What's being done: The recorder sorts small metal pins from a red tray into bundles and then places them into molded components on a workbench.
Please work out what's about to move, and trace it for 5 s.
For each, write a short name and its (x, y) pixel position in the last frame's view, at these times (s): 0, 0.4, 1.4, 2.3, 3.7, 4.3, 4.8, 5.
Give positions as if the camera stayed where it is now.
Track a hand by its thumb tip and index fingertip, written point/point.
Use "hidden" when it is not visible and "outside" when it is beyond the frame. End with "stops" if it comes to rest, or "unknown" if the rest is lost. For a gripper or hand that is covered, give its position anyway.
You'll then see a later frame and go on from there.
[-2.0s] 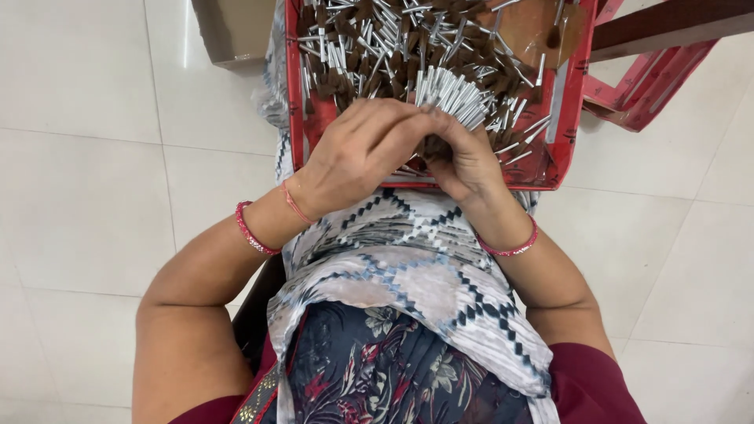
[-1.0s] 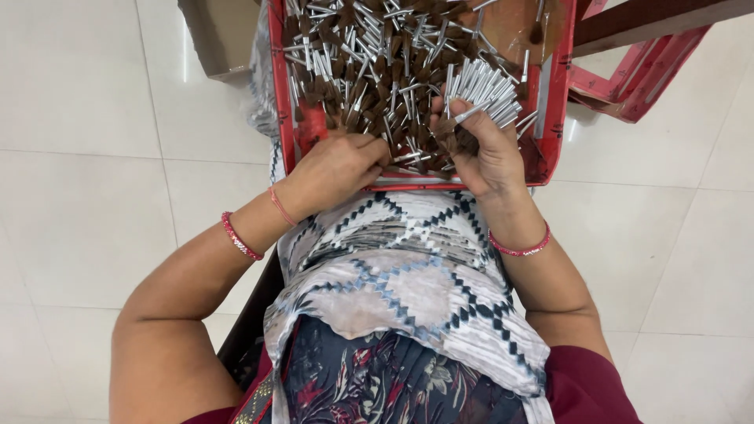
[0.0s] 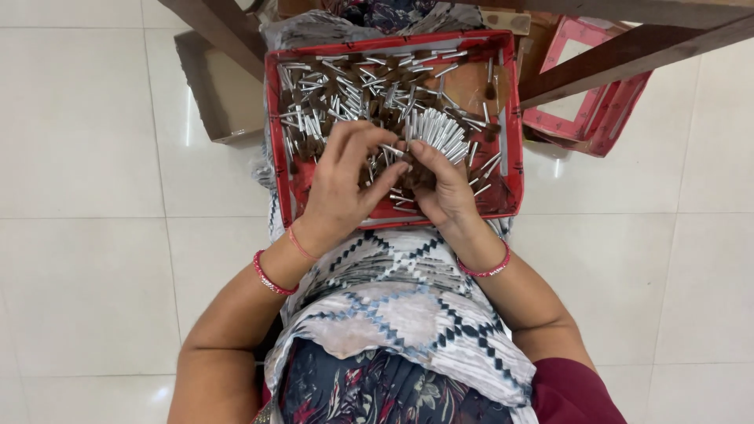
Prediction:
bundle of metal pins with brown bristles: (434, 146) (427, 152) (421, 180) (447, 119) (453, 105) (411, 115) (428, 124) (431, 146)
yellow-green rubber band: hidden hidden hidden hidden (369, 129) (443, 126) (435, 162) (436, 168)
left hand: (404, 165)/(395, 144) (397, 147)/(397, 124) (405, 211)/(445, 149) outside (382, 171)/(375, 70) (430, 170)/(419, 60) (412, 189)/(431, 56) (418, 185)/(460, 99)
right hand: (424, 146)/(414, 143) (409, 161)/(407, 142) (403, 181)/(398, 145) (421, 150)/(428, 97) (415, 133)/(441, 75) (388, 140)/(428, 78) (395, 154)/(419, 101) (400, 171)/(410, 116)

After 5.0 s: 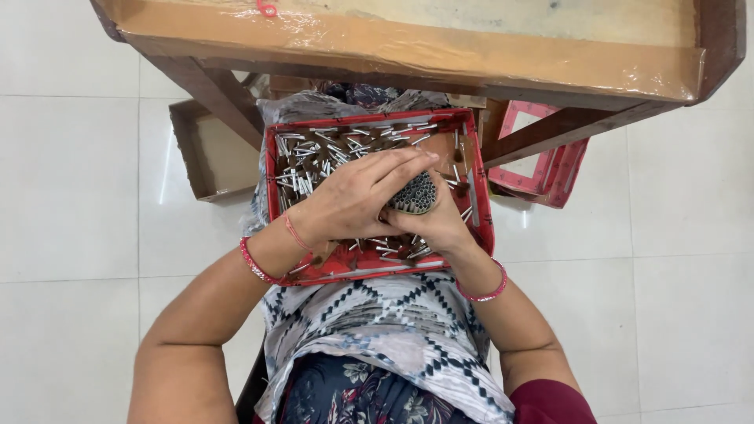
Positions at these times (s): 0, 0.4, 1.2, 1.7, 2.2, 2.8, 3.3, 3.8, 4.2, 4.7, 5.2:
bundle of metal pins with brown bristles: (413, 192) (422, 177) outside outside outside outside outside outside outside outside outside
left hand: (404, 223)/(433, 154) (411, 217)/(438, 163) (421, 17)/outside outside outside (417, 4)/outside unknown
right hand: (389, 215)/(395, 171) (398, 200)/(399, 152) outside (406, 135)/(394, 141) (362, 222)/(356, 203) outside (427, 16)/outside outside outside outside outside

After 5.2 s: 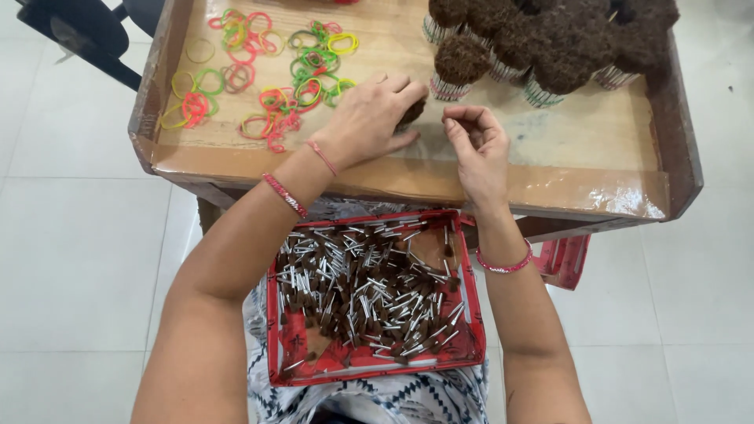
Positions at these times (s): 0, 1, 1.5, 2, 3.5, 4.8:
bundle of metal pins with brown bristles: (408, 112) (397, 111) (395, 88) (409, 94) hidden hidden
left hand: (420, 129)/(422, 80) (425, 126)/(428, 70) (407, 119)/(405, 69) (430, 103)/(419, 60) (316, 250)/(318, 243) (393, 297)/(391, 277)
right hand: (449, 124)/(450, 115) (447, 125)/(449, 116) (449, 122)/(450, 113) (449, 121)/(450, 114) (472, 270)/(479, 247) (412, 277)/(392, 278)

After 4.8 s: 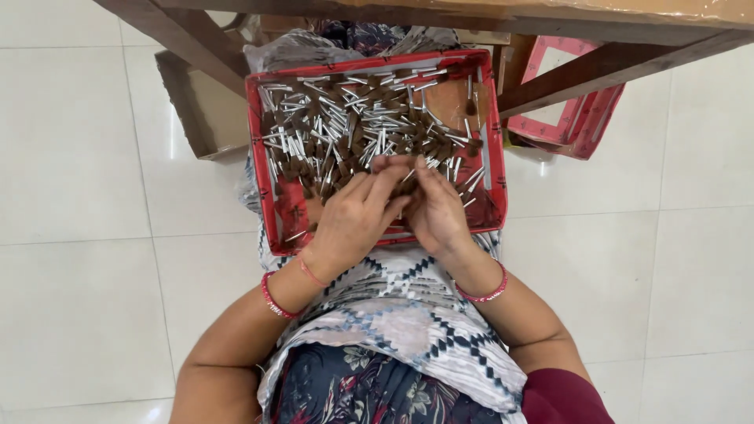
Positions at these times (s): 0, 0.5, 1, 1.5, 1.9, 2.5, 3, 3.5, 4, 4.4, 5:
bundle of metal pins with brown bristles: (406, 180) (424, 185) (405, 167) (405, 171) (412, 181) (415, 156) (416, 161) (414, 180) (423, 162) (408, 177) (399, 204)
left hand: (400, 193)/(398, 168) (360, 95)/(370, 79) (393, 168)/(395, 156) (401, 201)/(400, 185) (367, 93)/(362, 74) (404, 159)/(409, 142) (412, 202)/(416, 169) (375, 108)/(379, 89) (405, 165)/(402, 149) (408, 216)/(428, 138) (400, 234)/(425, 182)
right hand: (424, 162)/(397, 163) (425, 178)/(401, 181) (421, 155)/(401, 149) (415, 165)/(397, 163) (412, 171)/(398, 184) (425, 153)/(410, 146) (422, 159)/(405, 152) (412, 172)/(392, 178) (428, 156)/(412, 150) (406, 170)/(395, 175) (396, 195)/(382, 181)

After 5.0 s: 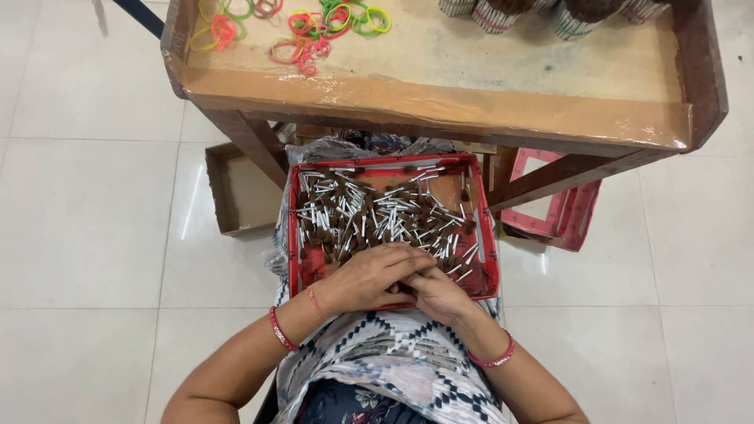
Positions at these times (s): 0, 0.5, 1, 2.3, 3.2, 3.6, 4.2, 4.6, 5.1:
bundle of metal pins with brown bristles: (409, 277) (424, 264) (416, 270) (390, 256) (395, 240) (413, 228) (396, 254) (404, 256) (396, 250)
left hand: (409, 301)/(432, 256) (353, 235)/(353, 214) (349, 200)/(348, 193) (377, 274)/(378, 249) (376, 229)/(376, 218) (402, 260)/(394, 245) (398, 274)/(392, 221) (343, 222)/(346, 203) (373, 259)/(372, 251)
right hand: (405, 270)/(394, 257) (410, 262)/(411, 269) (409, 258)/(394, 268) (393, 245)/(381, 243) (395, 236)/(381, 234) (417, 223)/(406, 215) (394, 253)/(385, 256) (393, 250)/(387, 257) (396, 246)/(386, 247)

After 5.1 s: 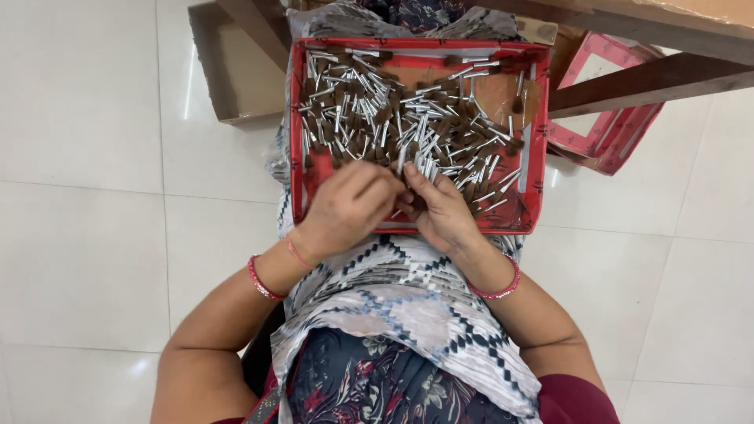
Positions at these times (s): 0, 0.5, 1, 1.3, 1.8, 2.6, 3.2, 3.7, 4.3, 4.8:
bundle of metal pins with brown bristles: (415, 174) (432, 181) (430, 166) (442, 164) (419, 197) (428, 178) (427, 184) (427, 171) (454, 159) (444, 164)
left hand: (388, 189)/(388, 180) (380, 136)/(367, 121) (401, 185)/(401, 174) (402, 187)/(399, 166) (416, 220)/(431, 158) (393, 162)/(397, 146) (384, 138)/(389, 122) (417, 200)/(431, 142) (415, 189)/(410, 171) (418, 185)/(424, 169)
right hand: (414, 170)/(402, 171) (428, 168)/(415, 168) (426, 160)/(412, 153) (438, 155)/(425, 151) (407, 191)/(397, 188) (421, 173)/(410, 166) (427, 170)/(410, 164) (421, 168)/(412, 159) (451, 149)/(438, 139) (433, 156)/(420, 153)

